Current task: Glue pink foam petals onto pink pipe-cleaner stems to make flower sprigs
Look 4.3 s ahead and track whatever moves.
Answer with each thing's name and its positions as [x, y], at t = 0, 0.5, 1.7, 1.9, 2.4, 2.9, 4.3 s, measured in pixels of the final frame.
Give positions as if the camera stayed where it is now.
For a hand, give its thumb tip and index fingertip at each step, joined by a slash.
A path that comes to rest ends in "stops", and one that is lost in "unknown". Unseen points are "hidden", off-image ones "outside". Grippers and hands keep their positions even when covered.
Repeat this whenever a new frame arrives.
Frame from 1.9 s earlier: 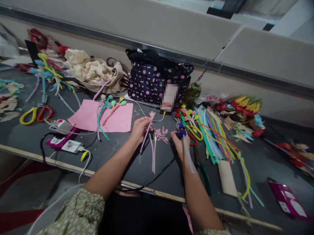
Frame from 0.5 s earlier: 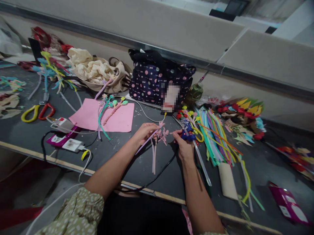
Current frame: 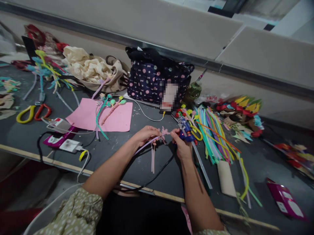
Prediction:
pink pipe-cleaner flower sprig: [153, 141] [152, 141] [152, 142] [152, 142] [154, 138] [151, 129] [149, 132]
left hand: [163, 135]/[162, 136] [164, 136]/[163, 138] [165, 136]/[162, 139] [165, 137]/[163, 139] [164, 129]/[160, 131] [157, 121]/[154, 123] [156, 121]/[154, 123]
right hand: [172, 132]/[174, 133] [170, 133]/[172, 133] [170, 133]/[172, 134] [169, 133]/[172, 134] [178, 130]/[180, 131] [175, 131]/[175, 132] unknown

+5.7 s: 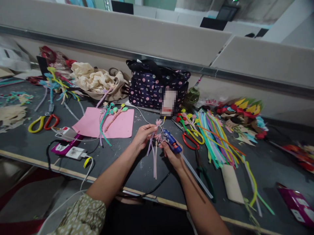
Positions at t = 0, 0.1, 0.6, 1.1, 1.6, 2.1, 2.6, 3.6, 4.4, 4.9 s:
blue hot glue gun: [172, 141] [172, 141] [172, 141] [173, 141] [173, 141] [172, 142] [172, 142] [171, 142] [171, 136] [163, 137]
left hand: [158, 128]/[157, 128] [158, 128]/[157, 128] [159, 129]/[157, 129] [159, 129]/[157, 129] [159, 129]/[157, 129] [159, 129]/[158, 129] [159, 129]/[157, 129] [159, 128]/[157, 128] [153, 124]/[151, 125] [153, 124]/[151, 125]
right hand: [162, 143]/[162, 144] [162, 142]/[162, 143] [162, 143]/[162, 142] [162, 143]/[162, 143] [162, 142]/[162, 142] [161, 143]/[162, 143] [161, 144]/[162, 143] [160, 144]/[161, 143] [168, 142]/[170, 140] [163, 141]/[164, 141]

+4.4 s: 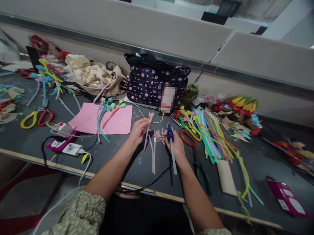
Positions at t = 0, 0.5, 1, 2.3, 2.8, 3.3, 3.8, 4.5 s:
blue hot glue gun: [170, 133] [161, 133] [162, 133] [184, 132] [181, 132] [180, 132] stops
pink pipe-cleaner flower sprig: [148, 129] [147, 130] [148, 130] [152, 143] stops
left hand: [152, 121]/[150, 121] [152, 120]/[150, 121] [152, 121]/[150, 121] [163, 136]/[161, 137] [164, 138]/[162, 138] stops
right hand: [166, 138]/[168, 137] [161, 137]/[162, 137] [162, 138]/[163, 137] [172, 132]/[172, 133] [170, 132]/[172, 133] stops

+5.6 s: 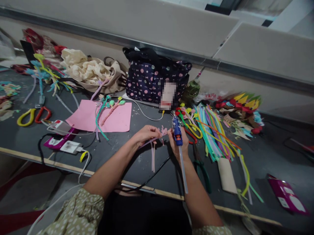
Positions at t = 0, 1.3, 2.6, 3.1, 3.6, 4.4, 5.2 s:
blue hot glue gun: [177, 132] [190, 133] [182, 136] [186, 135] [184, 135] [187, 133] [186, 132]
pink pipe-cleaner flower sprig: [153, 140] [156, 134] [157, 135] [157, 134] [158, 135] [151, 134] [153, 139]
left hand: [162, 137]/[161, 137] [163, 132]/[160, 132] [165, 133]/[162, 133] [165, 131]/[161, 132] [165, 131]/[162, 133] [160, 124]/[158, 126] [165, 132]/[163, 134]
right hand: [168, 133]/[171, 132] [177, 130]/[178, 133] [170, 133]/[173, 133] [174, 132]/[176, 131] stops

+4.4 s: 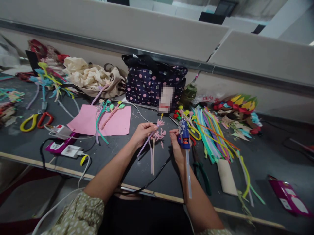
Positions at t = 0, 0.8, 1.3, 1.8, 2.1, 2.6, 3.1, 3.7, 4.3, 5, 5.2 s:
blue hot glue gun: [184, 135] [184, 134] [180, 135] [169, 136] stops
left hand: [158, 127]/[157, 129] [163, 134]/[162, 136] [159, 129]/[158, 130] [155, 124]/[153, 125] stops
right hand: [172, 133]/[174, 134] [172, 133]/[174, 133] [170, 134]/[170, 134] [161, 140]/[161, 138] [159, 140]/[160, 138] [160, 140]/[160, 136] [160, 139]/[160, 137] [159, 139]/[161, 137] [159, 140]/[161, 139] stops

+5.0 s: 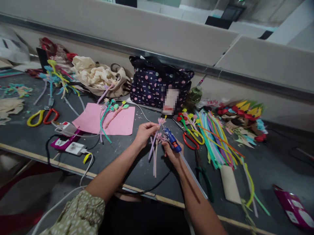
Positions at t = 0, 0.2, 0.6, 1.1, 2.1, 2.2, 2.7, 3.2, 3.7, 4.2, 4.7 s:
blue hot glue gun: [172, 140] [172, 140] [172, 140] [171, 140] [167, 138] [167, 137] [186, 135] [188, 135] [180, 134] stops
pink pipe-cleaner flower sprig: [155, 137] [155, 137] [155, 136] [153, 137] [149, 133] [149, 132] [150, 136] [149, 142] [150, 145] stops
left hand: [161, 127]/[159, 127] [160, 127]/[159, 127] [160, 127]/[159, 127] [159, 126]/[158, 127] [153, 121]/[151, 122] [153, 122]/[152, 123] [156, 125]/[154, 126] [160, 133]/[160, 133] [162, 138]/[162, 139] [162, 140]/[161, 140] [163, 141]/[163, 141]
right hand: [162, 143]/[163, 141] [162, 143]/[163, 142] [162, 143]/[163, 141] [161, 142]/[163, 142] [166, 144]/[168, 141] [167, 143]/[169, 141] [173, 136]/[172, 136] [175, 135]/[175, 137] [171, 138]/[173, 137] stops

